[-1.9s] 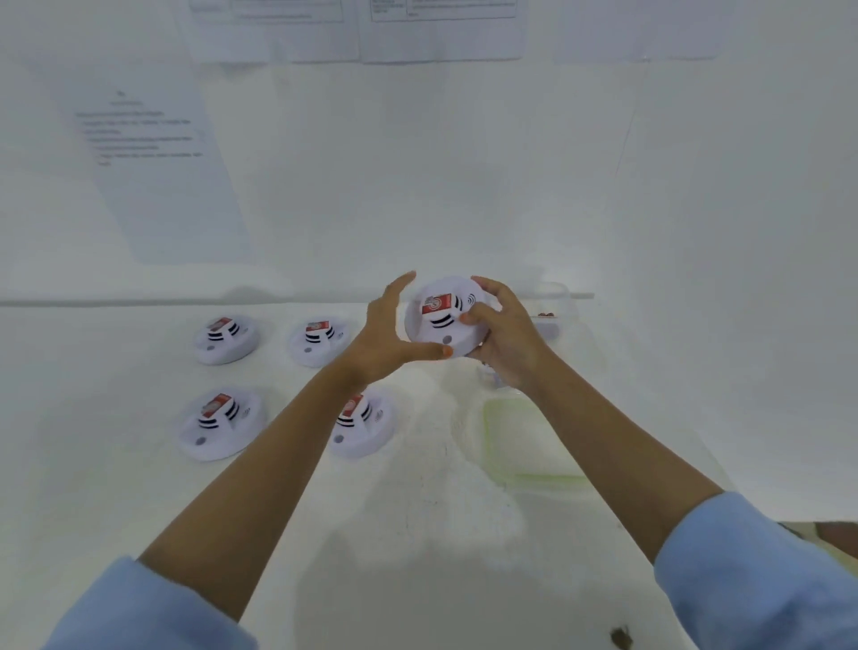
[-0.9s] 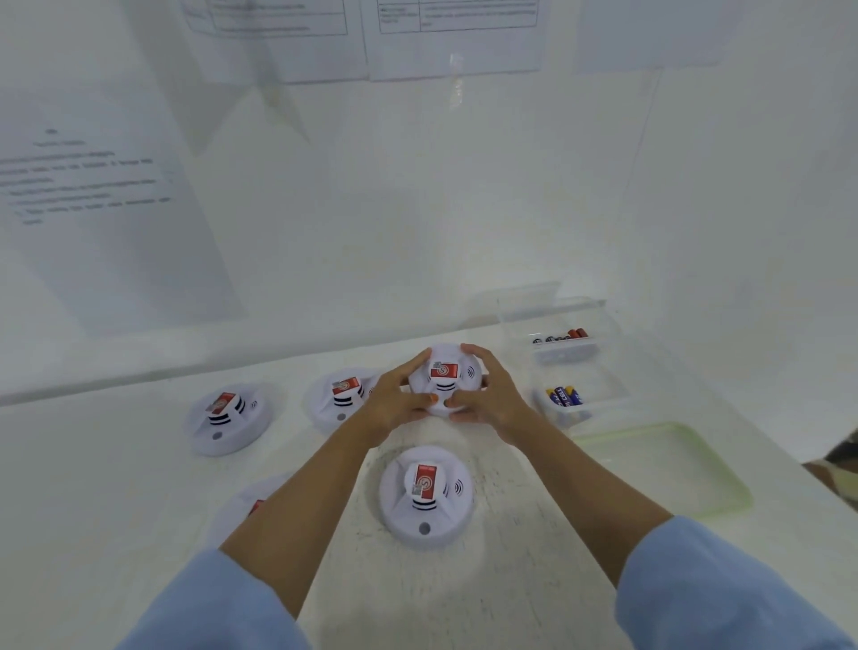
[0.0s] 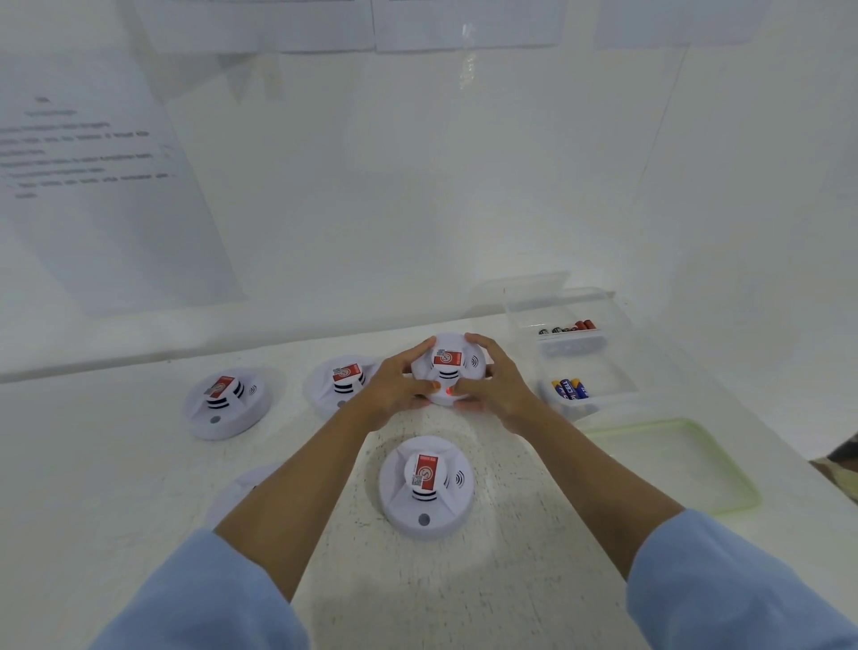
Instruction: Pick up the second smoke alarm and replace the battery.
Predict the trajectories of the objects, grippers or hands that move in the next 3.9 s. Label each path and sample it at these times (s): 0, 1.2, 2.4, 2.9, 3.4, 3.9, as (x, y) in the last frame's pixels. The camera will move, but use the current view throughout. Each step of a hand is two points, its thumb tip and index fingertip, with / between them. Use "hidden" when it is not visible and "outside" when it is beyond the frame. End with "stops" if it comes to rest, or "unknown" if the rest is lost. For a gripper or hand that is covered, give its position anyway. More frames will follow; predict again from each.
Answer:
white round smoke alarm: (449, 367) (458, 362) (459, 364) (461, 363) (466, 364) (467, 366)
left hand: (442, 387)/(436, 339) (447, 374)/(444, 338) (446, 375)/(445, 340) (449, 373)/(448, 338) stops
right hand: (448, 384)/(460, 339) (482, 367)/(469, 337) (481, 368)/(469, 339) (489, 364)/(470, 336) stops

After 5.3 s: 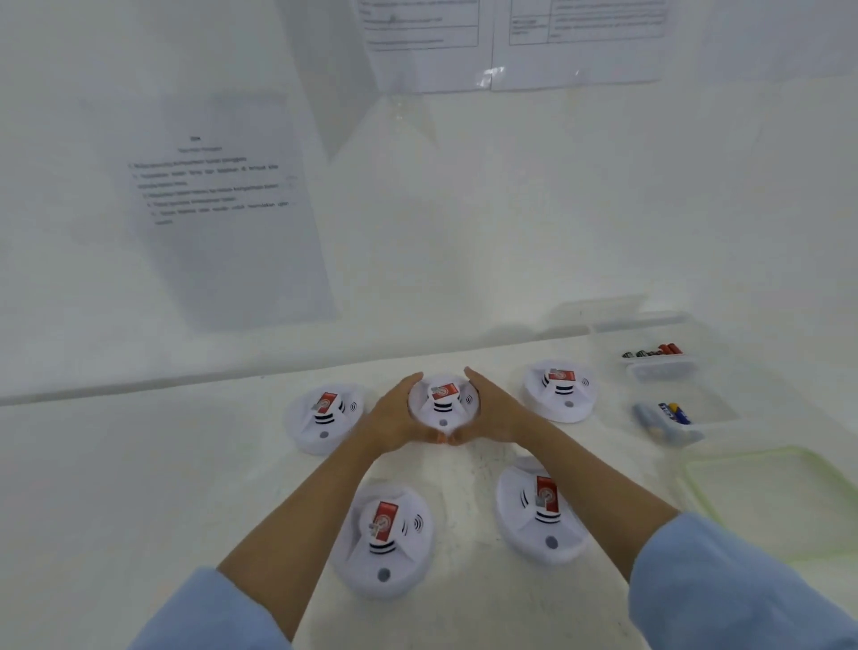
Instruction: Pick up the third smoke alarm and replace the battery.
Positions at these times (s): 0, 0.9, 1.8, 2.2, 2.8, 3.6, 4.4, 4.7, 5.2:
white round smoke alarm: (444, 401) (635, 342) (691, 326) (693, 344) (693, 350) (686, 359) (683, 357) (678, 355) (675, 354)
white mounting plate: hidden hidden (699, 320) (694, 341) (698, 348) (692, 356) (691, 354) (685, 350) (680, 350)
left hand: (446, 441)/(422, 378) (671, 387)/(593, 316) (724, 383)/(650, 293) (726, 403)/(664, 306) (713, 404)/(672, 315) (709, 409)/(670, 323) (721, 409)/(674, 324) (713, 407)/(660, 320) (689, 407)/(650, 319)
right hand: (449, 445)/(467, 377) (662, 392)/(638, 316) (715, 329)/(703, 312) (704, 355)/(701, 320) (711, 383)/(688, 312) (710, 395)/(688, 337) (706, 393)/(675, 331) (702, 388)/(665, 326) (705, 386)/(672, 325)

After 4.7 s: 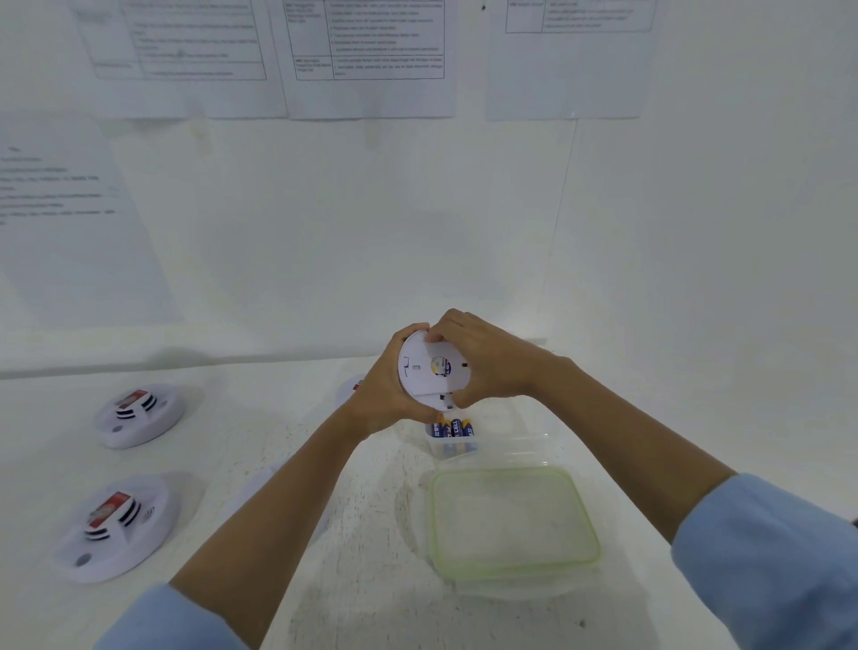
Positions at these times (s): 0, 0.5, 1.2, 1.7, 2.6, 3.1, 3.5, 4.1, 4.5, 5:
white round smoke alarm: (433, 370) (438, 370) (442, 368) (440, 369) (446, 370) (447, 368) (442, 366) (417, 377) (416, 398) (434, 416)
white mounting plate: (440, 366) (443, 366) (447, 365) (444, 367) (452, 365) (452, 362) (452, 361) (474, 405) (505, 501) (510, 520)
blue and yellow AA battery: hidden hidden hidden hidden hidden hidden hidden (432, 375) (430, 403) (455, 419)
blue and yellow AA battery: hidden hidden hidden hidden hidden hidden hidden (446, 367) (443, 400) (464, 414)
left hand: (443, 421)/(433, 337) (442, 422)/(434, 337) (450, 422)/(443, 335) (447, 422)/(435, 334) (450, 423)/(444, 335) (455, 419)/(446, 333) (451, 414)/(442, 335) (432, 437)/(416, 343) (425, 461)/(410, 360) (450, 478)/(429, 372)
right hand: (446, 402)/(429, 343) (450, 401)/(436, 342) (453, 400)/(439, 341) (459, 396)/(437, 336) (461, 405)/(450, 341) (461, 402)/(450, 339) (465, 396)/(445, 334) (494, 439)/(472, 377) (533, 533)/(499, 474) (475, 424)/(467, 391)

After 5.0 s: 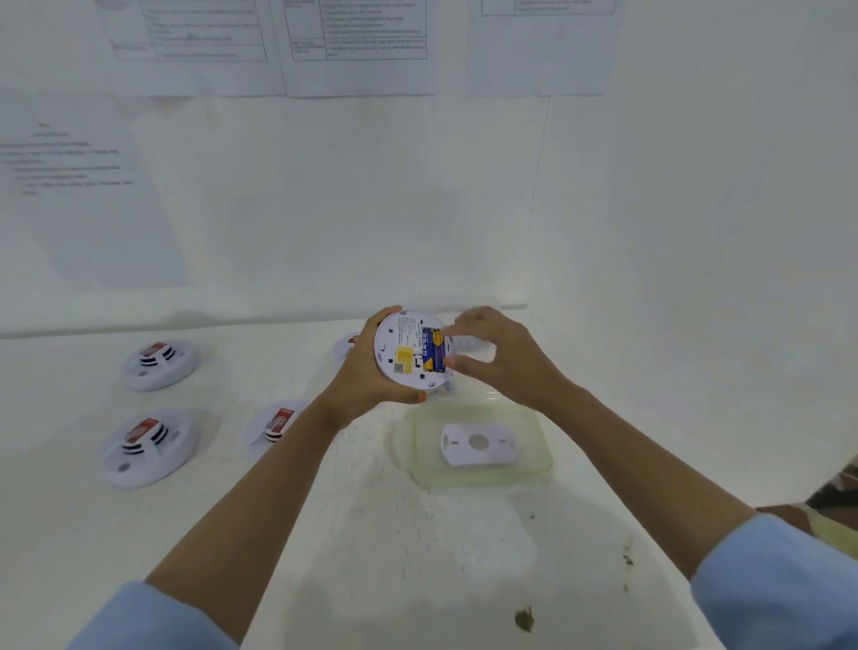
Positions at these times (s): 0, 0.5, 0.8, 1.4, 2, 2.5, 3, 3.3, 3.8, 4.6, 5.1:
white round smoke alarm: (413, 351) (420, 340) (420, 331) (426, 319) (429, 314) (418, 312) (422, 311) (427, 311) (427, 308) (419, 300) (411, 291)
blue and yellow AA battery: (428, 348) (434, 340) (433, 331) (441, 317) (444, 318) (464, 374) (457, 372) stops
blue and yellow AA battery: (438, 350) (443, 339) (443, 332) (450, 304) (454, 311) (437, 307) (442, 306) (447, 304) (450, 303) (479, 368) (470, 368)
left hand: (425, 401)/(410, 316) (428, 389)/(416, 309) (428, 376)/(419, 303) (435, 360)/(425, 294) (439, 355)/(423, 289) (428, 352)/(408, 285) (433, 351)/(414, 284) (439, 350)/(420, 284) (439, 350)/(421, 282) (429, 341)/(410, 275) (422, 329)/(403, 268)
right hand: (447, 356)/(440, 330) (433, 349)/(425, 325) (435, 350)/(435, 334) (447, 327)/(451, 331) (440, 335)/(431, 304) (469, 379)/(468, 372) (448, 299)/(447, 297) (436, 312)/(446, 298) (435, 308)/(455, 294) (468, 367)/(473, 358) (459, 312)/(460, 306)

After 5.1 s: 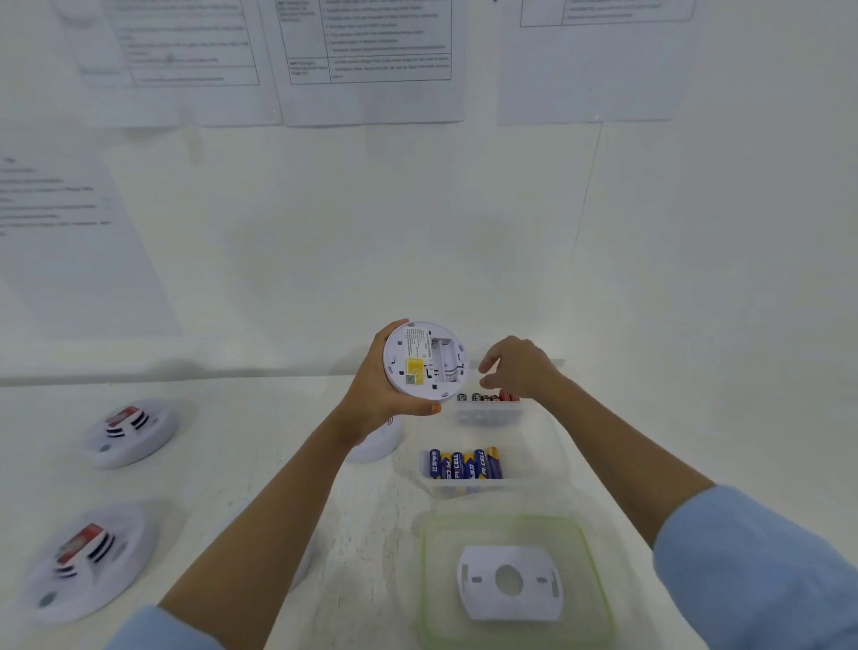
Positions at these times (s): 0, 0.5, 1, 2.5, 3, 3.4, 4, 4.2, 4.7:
white round smoke alarm: (425, 362) (430, 357) (420, 359) (439, 367) (431, 362) (429, 363) (436, 379) stops
black AA battery: hidden hidden (473, 344) (453, 366) (442, 359) (440, 361) (448, 378) stops
black AA battery: hidden hidden hidden hidden hidden (473, 368) (481, 352) (485, 354) (477, 359)
left hand: (437, 413)/(416, 330) (441, 404)/(422, 328) (431, 408)/(411, 331) (450, 420)/(436, 336) (438, 408)/(424, 334) (437, 412)/(423, 336) (443, 437)/(429, 347) (442, 443)/(427, 350) (442, 445)/(432, 348)
right hand: (483, 380)/(485, 370) (469, 392)/(464, 392) (471, 355)/(468, 331) (463, 359)/(455, 347) (465, 401)/(485, 392) (464, 380)/(464, 372) (476, 344)/(466, 327) (480, 351)/(459, 322) (466, 382)/(458, 355)

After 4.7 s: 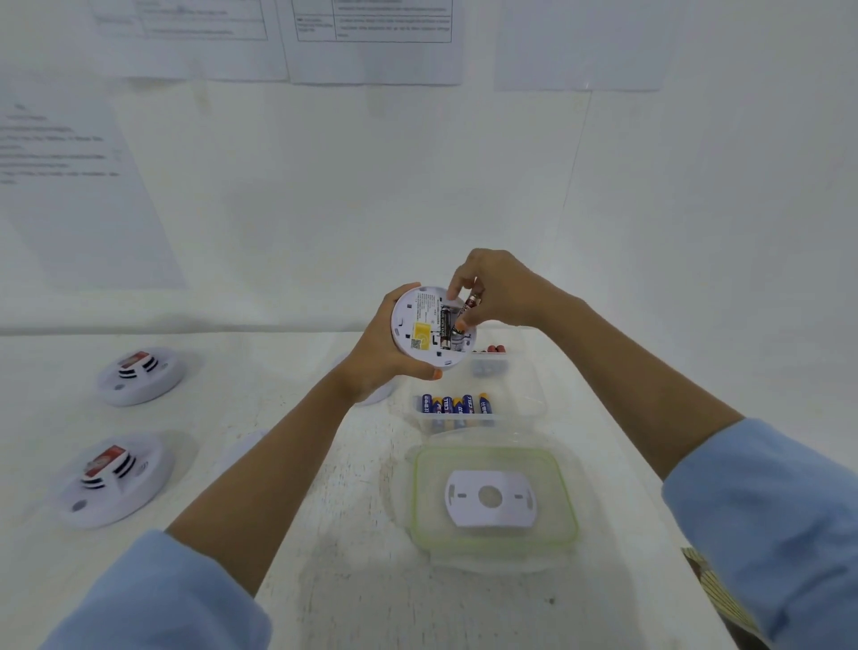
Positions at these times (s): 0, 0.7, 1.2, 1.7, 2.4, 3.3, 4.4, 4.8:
white round smoke alarm: (433, 327) (430, 327) (428, 339) (414, 403) (414, 436) (435, 360) (442, 352) (439, 351)
white mounting plate: (491, 497) (491, 497) (491, 497) (491, 497) (498, 474) (442, 354) (448, 346) (443, 346)
black AA battery: (445, 327) (445, 325) (443, 339) (429, 403) (428, 436) hidden hidden hidden
black AA battery: (468, 307) (457, 327) (455, 340) (442, 406) (442, 439) hidden hidden hidden
left hand: (435, 383)/(427, 298) (442, 384)/(428, 298) (442, 400)/(426, 307) (426, 466)/(409, 362) (429, 509)/(407, 392) (449, 415)/(434, 322) (448, 403)/(440, 316) (443, 403)/(436, 317)
right hand: (458, 327)/(451, 304) (455, 323)/(454, 308) (463, 338)/(454, 319) (493, 480)/(482, 437) (507, 502)/(497, 445) (445, 385)/(434, 330) (450, 375)/(438, 319) (444, 373)/(438, 319)

